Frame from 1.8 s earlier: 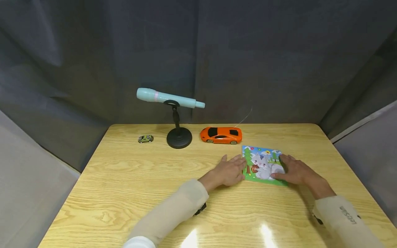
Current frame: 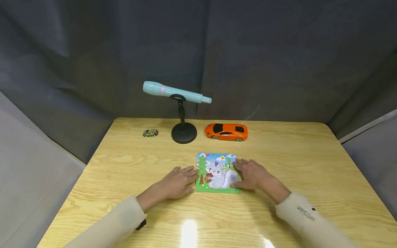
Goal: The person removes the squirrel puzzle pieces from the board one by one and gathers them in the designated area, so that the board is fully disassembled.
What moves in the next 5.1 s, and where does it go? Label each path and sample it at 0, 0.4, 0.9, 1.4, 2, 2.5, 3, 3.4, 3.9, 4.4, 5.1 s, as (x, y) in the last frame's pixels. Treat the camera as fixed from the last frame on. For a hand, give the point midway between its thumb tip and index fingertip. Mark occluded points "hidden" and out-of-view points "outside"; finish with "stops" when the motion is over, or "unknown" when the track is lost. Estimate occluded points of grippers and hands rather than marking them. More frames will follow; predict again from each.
puzzle piece with sun and tree: (228, 163) (222, 162) (222, 162) (222, 162) (222, 162) (222, 162) (222, 161) (223, 162) (242, 157) (268, 157) (276, 162)
left hand: (204, 181) (198, 182) (216, 176) (223, 175) unknown
right hand: (237, 172) (231, 173) (231, 172) (230, 162) (229, 162) (229, 163) (228, 160) (230, 156) (251, 150) (275, 152) (283, 156)

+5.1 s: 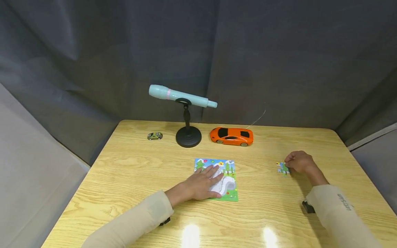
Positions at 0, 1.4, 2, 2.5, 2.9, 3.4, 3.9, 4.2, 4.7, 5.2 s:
puzzle piece with blue sky: (215, 164) (215, 165) (215, 165) (213, 165) (224, 165) (251, 161) (263, 165) (265, 167) stops
left hand: (228, 183) (218, 182) unknown
right hand: (290, 162) (225, 163) (224, 162) (225, 161) (236, 159) (262, 158) (272, 161) (275, 163) (265, 158) (238, 156)

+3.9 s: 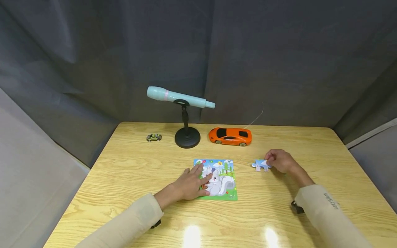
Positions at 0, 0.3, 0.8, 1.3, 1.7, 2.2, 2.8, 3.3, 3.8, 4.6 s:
puzzle piece with green treetop: (202, 167) (202, 167) (202, 167) (202, 167) (202, 167) (203, 167) (202, 166) (205, 165) (229, 162) (247, 165)
right hand: (270, 161) (273, 162) (264, 157) (236, 156) (218, 163) (212, 164) (213, 162) (217, 158) (238, 155) (254, 159)

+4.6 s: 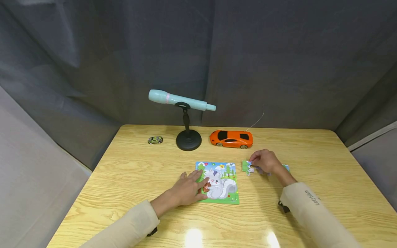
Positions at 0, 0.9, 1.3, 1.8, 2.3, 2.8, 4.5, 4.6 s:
puzzle piece with squirrel tail: (229, 183) (229, 183) (229, 183) (228, 183) (228, 184) (228, 182) hidden (286, 186)
left hand: (214, 185) (219, 186) (225, 194) (226, 199) unknown
right hand: (255, 161) (246, 162) (237, 171) (232, 177) stops

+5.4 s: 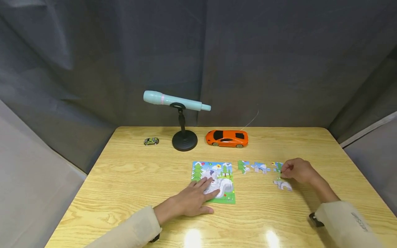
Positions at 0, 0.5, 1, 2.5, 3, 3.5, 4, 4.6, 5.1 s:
puzzle piece with squirrel face: (214, 182) (214, 182) (214, 182) (218, 177) (242, 177) (259, 182) (264, 184) stops
right hand: (284, 174) (249, 170) (222, 171) (226, 167) (248, 167) (263, 171) (266, 173) (251, 167) (222, 170)

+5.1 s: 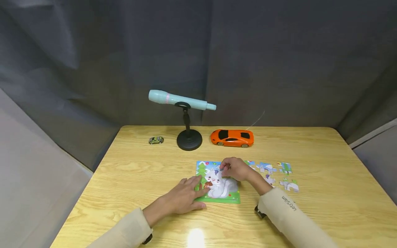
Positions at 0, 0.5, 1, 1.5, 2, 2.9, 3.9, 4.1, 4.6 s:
puzzle piece with tree and acorn: (205, 179) (205, 179) (205, 179) (205, 178) (217, 176) (252, 182) (248, 186) hidden hidden
right hand: (227, 170) (216, 175) (214, 174) (214, 173) (226, 169) (260, 177) (242, 178) (237, 180) (233, 184)

